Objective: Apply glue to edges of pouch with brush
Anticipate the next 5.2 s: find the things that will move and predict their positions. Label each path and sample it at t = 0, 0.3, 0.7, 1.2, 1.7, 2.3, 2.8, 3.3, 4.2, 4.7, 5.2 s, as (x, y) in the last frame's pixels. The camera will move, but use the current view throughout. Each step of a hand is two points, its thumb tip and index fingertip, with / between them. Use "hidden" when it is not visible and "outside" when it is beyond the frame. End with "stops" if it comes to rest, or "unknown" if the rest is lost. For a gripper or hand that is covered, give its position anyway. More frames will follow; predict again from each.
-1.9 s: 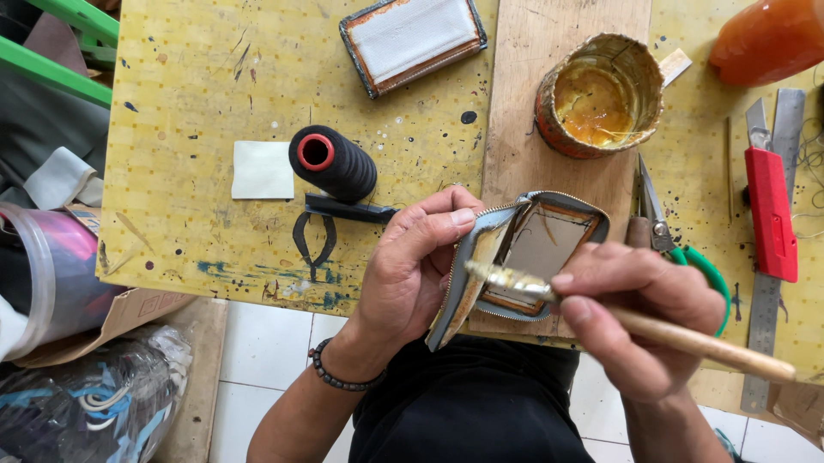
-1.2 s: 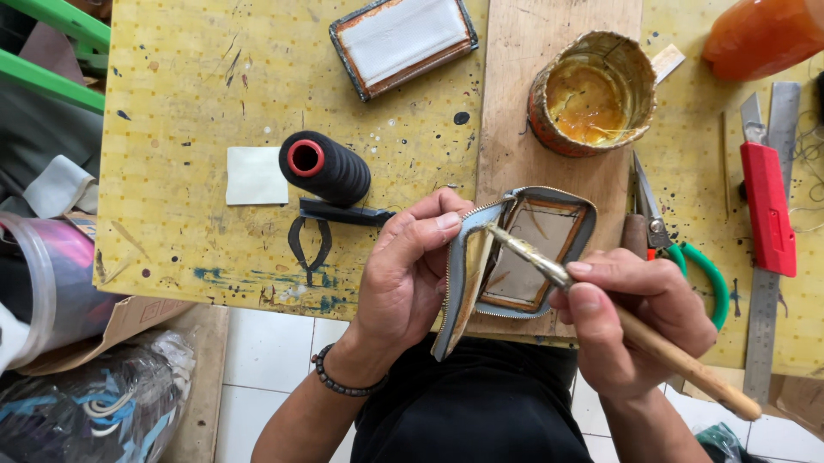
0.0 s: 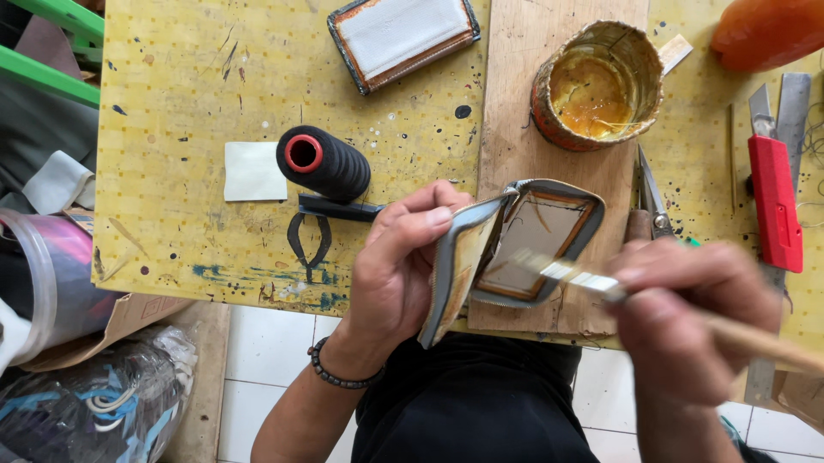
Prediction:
grey zippered pouch: (505, 253) (475, 225) (435, 199) (433, 204) (537, 214) (535, 217) (530, 248) (535, 261) (525, 278) (539, 278) (546, 286)
wooden-handled glue brush: (676, 313) (749, 150) (740, 124) (733, 160) (792, 198) (768, 176) (773, 169) (775, 169) (641, 216) (677, 224) (685, 334)
left hand: (442, 217)/(451, 234) (378, 257)/(388, 258) (359, 191)/(368, 229) (364, 201)/(373, 202) (465, 285)/(456, 234) (465, 183)/(471, 186) (477, 189)/(483, 197) (477, 208)/(476, 229) (474, 222)/(479, 233) (490, 232)/(489, 230) (504, 241)/(503, 227)
right hand: (644, 294)/(636, 280) (702, 110)/(707, 118) (672, 92)/(674, 106) (683, 125)/(677, 138) (769, 166)/(758, 161) (752, 145)/(735, 142) (764, 147)/(748, 144) (775, 145)/(750, 155) (584, 212)/(624, 173) (640, 213)/(662, 184) (661, 318)/(645, 290)

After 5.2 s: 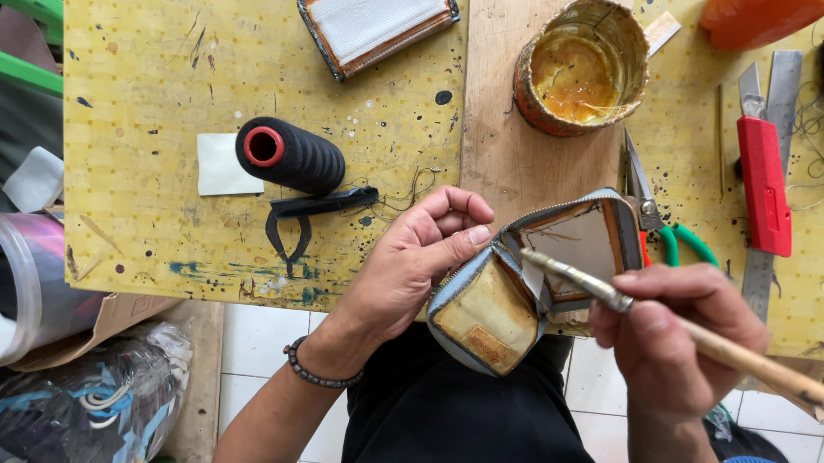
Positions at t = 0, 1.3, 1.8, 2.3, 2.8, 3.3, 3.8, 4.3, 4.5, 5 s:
grey zippered pouch: (530, 279) (540, 277) (531, 268) (505, 269) (517, 267) (535, 269) (534, 268) (540, 267) stops
wooden-handled glue brush: (672, 327) (594, 388) (729, 304) (686, 109) (778, 141) (671, 364) (636, 383) (647, 383) (658, 389) (649, 376)
left hand: (486, 234)/(486, 219) (505, 230)/(505, 215) (487, 210)/(484, 200) (416, 249)/(431, 239) (444, 247)/(450, 255) (481, 258)/(488, 260) (484, 260)/(491, 262) (495, 257)/(498, 264) (497, 254)/(501, 259) (490, 248)/(495, 252)
right hand: (648, 310)/(631, 282) (556, 359)/(558, 343) (713, 290)/(706, 269) (636, 83)/(643, 95) (772, 138)/(745, 120) (622, 343)/(609, 318) (598, 355)/(592, 328) (591, 356)/(592, 335) (596, 367)/(590, 348) (612, 343)/(602, 322)

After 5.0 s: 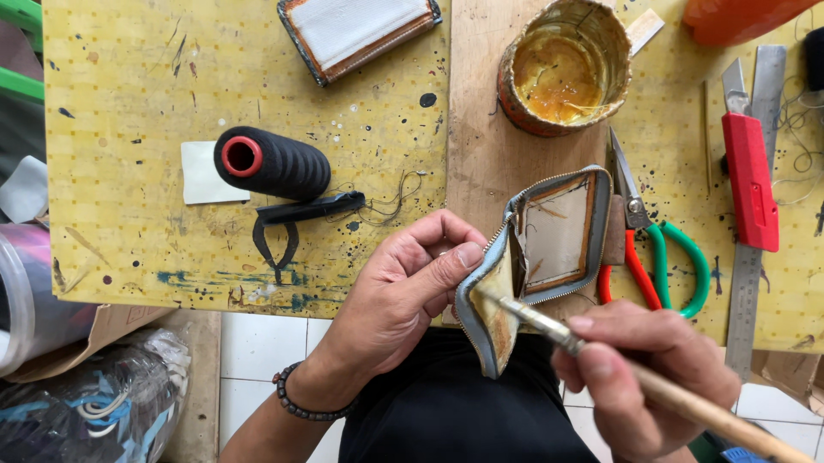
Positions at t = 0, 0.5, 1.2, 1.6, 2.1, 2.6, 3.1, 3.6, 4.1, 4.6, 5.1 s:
grey zippered pouch: (528, 266) (527, 263) (503, 268) (506, 270) (507, 263) (497, 273) (478, 258) (491, 279) (489, 284) (465, 268) (473, 252)
wooden-handled glue brush: (637, 377) (643, 343) (634, 275) (631, 285) (665, 263) (681, 206) (664, 197) (651, 172) (640, 184) (674, 154) (678, 104)
left hand: (476, 251)/(483, 254) (471, 249)/(476, 251) (438, 217)/(441, 194) (524, 182)/(534, 157) (471, 187)/(473, 180) (436, 202)/(437, 219) (410, 177)/(423, 191) (492, 230)/(495, 226) (478, 227)/(483, 227) (440, 215)/(433, 226) (415, 217)/(416, 230)
right hand: (600, 344)/(590, 323) (599, 304)/(595, 291) (579, 253)/(615, 232) (591, 263)/(624, 242) (616, 228)/(664, 224) (620, 242)/(668, 183) (590, 215)/(634, 165) (575, 215)/(611, 149) (569, 228)/(587, 149) (619, 136)/(624, 103) (637, 78)/(639, 92)

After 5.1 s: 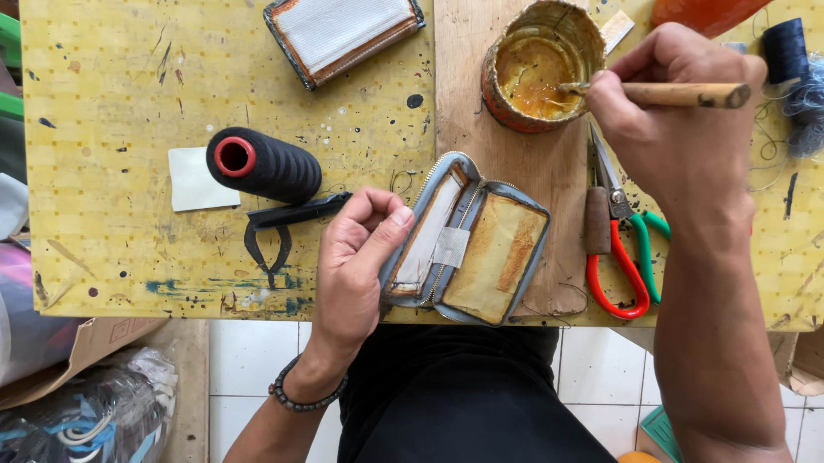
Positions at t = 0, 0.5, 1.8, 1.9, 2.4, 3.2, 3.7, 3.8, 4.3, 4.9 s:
grey zippered pouch: (463, 242) (461, 244) (483, 234) (485, 234) (481, 230) (482, 230) (483, 229) (483, 229) (486, 234) (483, 236)
wooden-handled glue brush: (650, 93) (672, 121) (592, 252) (552, 258) (515, 271) (514, 274) (505, 271) (534, 288) (651, 72) (653, 199)
left hand: (405, 210)/(406, 222) (405, 213)/(408, 222) (400, 244)/(419, 202) (400, 247)/(419, 203) (397, 250)/(419, 200) (413, 273)/(417, 205) (411, 271)/(418, 204) (410, 269)/(413, 204) (392, 227)/(397, 213) (393, 217)/(402, 202)
right hand: (611, 70)/(613, 83) (651, 104)/(625, 95) (575, 242)/(556, 228) (520, 244)/(509, 234) (479, 254)/(478, 241) (471, 261)/(471, 247) (471, 252)/(472, 242) (491, 260)/(490, 248) (599, 66)/(605, 84) (633, 195)/(618, 172)

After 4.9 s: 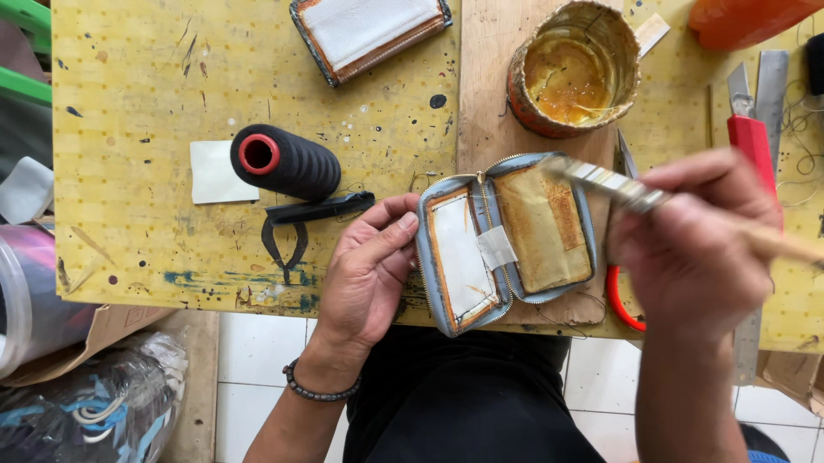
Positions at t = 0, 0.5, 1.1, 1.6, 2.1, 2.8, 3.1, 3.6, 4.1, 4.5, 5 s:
grey zippered pouch: (505, 242) (504, 241) (510, 243) (515, 244) (509, 244) (506, 247) (493, 241) (486, 243) (485, 241) (488, 242) (493, 241)
wooden-handled glue brush: (689, 213) (554, 280) (576, 293) (584, 290) (574, 278) (702, 62) (728, 104) (582, 230) (584, 238) (600, 225) (748, 170)
left hand: (413, 219)/(422, 204) (422, 221)/(432, 204) (431, 228)/(445, 210) (430, 230)/(445, 211) (426, 225)/(439, 207) (430, 245)/(430, 208) (429, 195)/(443, 182) (431, 181)/(449, 170) (435, 185)/(452, 171) (437, 186)/(454, 172) (419, 205)/(434, 187)
right hand: (668, 208)/(652, 184) (520, 261)/(519, 239) (531, 264)/(535, 249) (537, 261)/(543, 249) (537, 247)/(538, 240) (653, 64)/(653, 78) (691, 92)/(686, 90) (547, 215)/(548, 199) (543, 222)/(543, 209) (555, 211)/(558, 197) (718, 158)/(718, 145)

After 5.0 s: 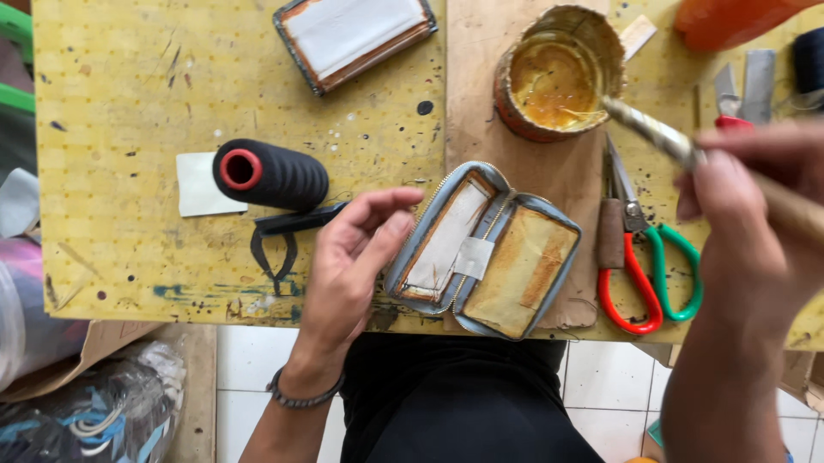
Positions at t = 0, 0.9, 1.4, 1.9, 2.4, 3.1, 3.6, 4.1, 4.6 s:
grey zippered pouch: (482, 251) (496, 256) (495, 256) (497, 255) (506, 256) (513, 262) (520, 262) (514, 253) (509, 251)
wooden-handled glue brush: (734, 175) (642, 250) (592, 256) (553, 294) (566, 301) (720, 65) (744, 235) (601, 302) (584, 296)
left hand: (406, 217)/(422, 198) (431, 213)/(445, 199) (432, 210)/(447, 196) (432, 209)/(445, 197) (431, 210)/(447, 200) (419, 249)/(428, 238) (433, 241)/(447, 223) (436, 219)/(448, 208) (436, 218)/(447, 213)
right hand: (703, 163)/(703, 150) (612, 239)/(599, 220) (550, 242)/(550, 227) (513, 268)/(510, 256) (528, 279)/(523, 268) (654, 51)/(654, 82) (754, 227)/(716, 208) (566, 283)/(563, 259) (546, 272)/(546, 259)

